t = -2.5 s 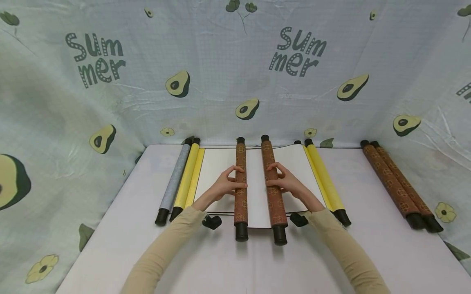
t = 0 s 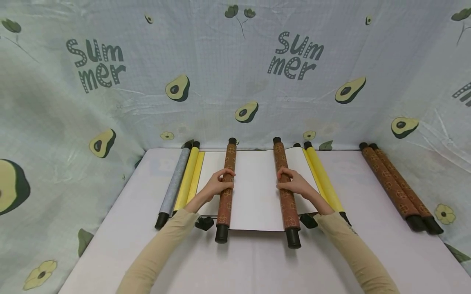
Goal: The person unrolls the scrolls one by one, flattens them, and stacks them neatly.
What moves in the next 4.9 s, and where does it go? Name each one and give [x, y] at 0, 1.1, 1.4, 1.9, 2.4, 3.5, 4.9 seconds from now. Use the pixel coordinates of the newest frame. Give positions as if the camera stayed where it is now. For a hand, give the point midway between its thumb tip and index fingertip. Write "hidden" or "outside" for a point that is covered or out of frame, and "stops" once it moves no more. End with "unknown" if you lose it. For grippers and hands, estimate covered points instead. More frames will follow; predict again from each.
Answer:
left hand: [231, 180] [228, 180] [227, 181] [223, 180] [222, 183] [216, 183] [208, 182]
right hand: [274, 182] [280, 180] [283, 180] [287, 180] [290, 181] [301, 183] [313, 183]

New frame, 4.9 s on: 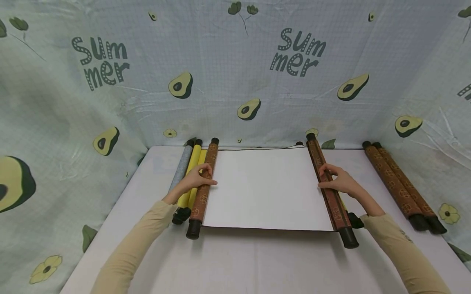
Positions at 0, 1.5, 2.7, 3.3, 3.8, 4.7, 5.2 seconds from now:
brown patterned scroll: [266, 188] [269, 186] [271, 184] [271, 183] [272, 185] [275, 183] [277, 179]
left hand: [211, 179] [205, 174] [202, 173] [200, 172] [197, 172] [200, 168] [202, 166]
right hand: [316, 180] [328, 179] [336, 178] [336, 176] [340, 177] [346, 173] [346, 169]

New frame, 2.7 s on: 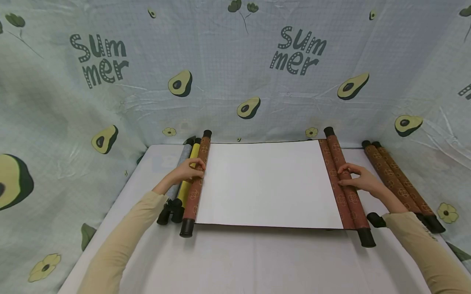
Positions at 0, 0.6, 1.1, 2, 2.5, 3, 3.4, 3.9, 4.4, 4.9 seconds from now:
right hand: [336, 178] [336, 175] [340, 176] [345, 172] [346, 169] [340, 168] [336, 170] [336, 171] [332, 172] [333, 176]

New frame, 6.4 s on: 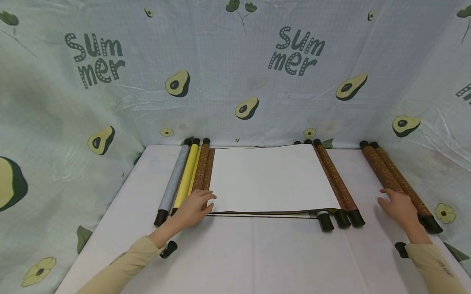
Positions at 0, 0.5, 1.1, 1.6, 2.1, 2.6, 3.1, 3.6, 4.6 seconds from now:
brown patterned scroll: [397, 184] [397, 184] [397, 184] [397, 183] [393, 185] [368, 174] [326, 173] [291, 179] [265, 201]
left hand: [212, 200] [221, 217] [220, 225] [218, 226] [216, 223] [215, 223] [217, 223] [220, 225] [229, 227]
right hand: [377, 196] [396, 196] [404, 201] [402, 207] [402, 205] [379, 194] [343, 193] [308, 197] [281, 215]

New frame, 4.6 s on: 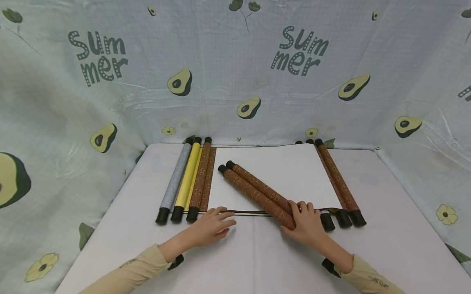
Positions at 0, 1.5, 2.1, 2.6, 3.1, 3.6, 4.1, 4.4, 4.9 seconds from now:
brown patterned scroll: [266, 201] [268, 206] [268, 204] [260, 204] [257, 196] stops
left hand: [230, 227] [243, 201] [242, 196] [240, 186] [247, 177] [247, 177] [245, 177] [244, 177] [237, 171]
right hand: [282, 215] [269, 189] [265, 191] [261, 191] [257, 186] [260, 183] [265, 183] [267, 182] [270, 176]

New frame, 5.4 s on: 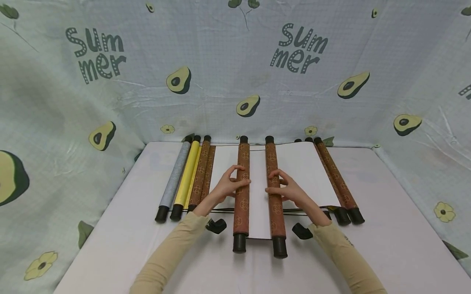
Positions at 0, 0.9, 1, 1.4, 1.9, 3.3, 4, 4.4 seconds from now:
brown patterned scroll: [258, 193] [261, 187] [261, 187] [262, 188] [263, 190] [266, 191] [269, 190] [270, 189]
left hand: [244, 175] [242, 171] [241, 171] [244, 174] [239, 177] [233, 178] stops
right hand: [265, 183] [272, 179] [273, 179] [274, 181] [280, 182] [292, 185] [299, 185] [303, 185]

